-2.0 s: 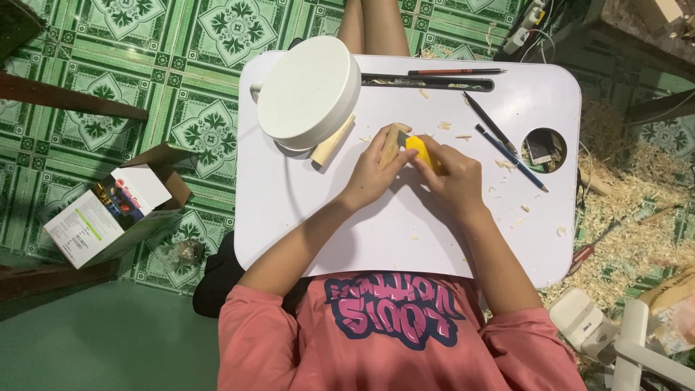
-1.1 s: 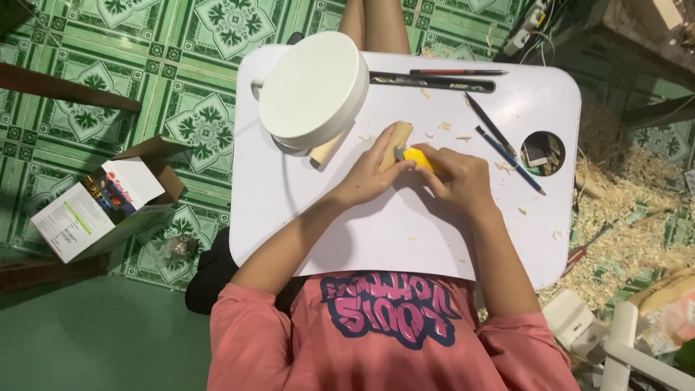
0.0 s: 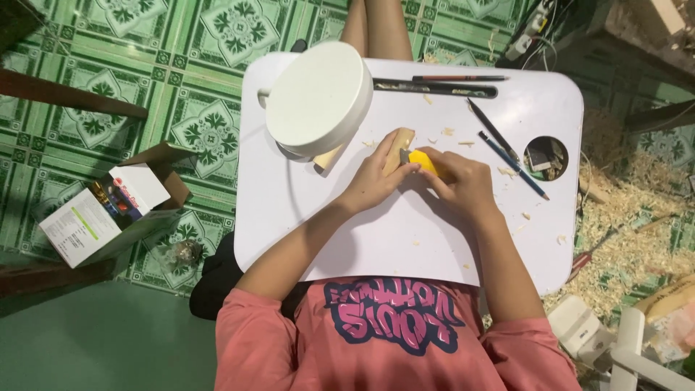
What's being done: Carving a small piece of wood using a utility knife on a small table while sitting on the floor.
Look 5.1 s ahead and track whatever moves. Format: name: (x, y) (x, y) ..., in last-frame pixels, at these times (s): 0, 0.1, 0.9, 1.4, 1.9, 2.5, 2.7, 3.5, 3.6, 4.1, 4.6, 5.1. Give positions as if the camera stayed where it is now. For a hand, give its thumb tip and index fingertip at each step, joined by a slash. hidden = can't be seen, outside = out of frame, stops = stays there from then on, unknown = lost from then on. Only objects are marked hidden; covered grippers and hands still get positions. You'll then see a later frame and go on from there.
left hand: (414, 163)/(399, 128) (413, 162)/(396, 127) (413, 172)/(410, 133) (424, 166)/(403, 131) (416, 170)/(411, 143) (416, 168)/(410, 140) (416, 164)/(410, 138) (418, 162)/(413, 135) (416, 160)/(413, 133) (417, 161)/(413, 133) (421, 163)/(413, 132) (420, 177)/(412, 123)

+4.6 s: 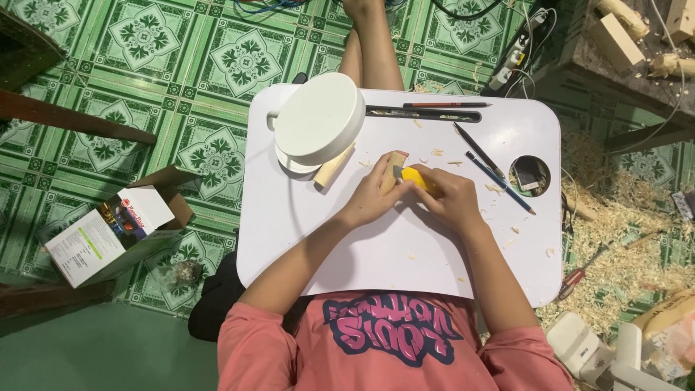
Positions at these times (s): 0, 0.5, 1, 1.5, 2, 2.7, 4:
left hand: (412, 181)/(404, 153) (412, 194)/(403, 145) (405, 190)/(398, 151) (404, 179)/(396, 151) stops
right hand: (414, 184)/(415, 164) (408, 197)/(410, 178) (412, 190)/(411, 174) (413, 180)/(415, 161) (415, 188)/(414, 171) stops

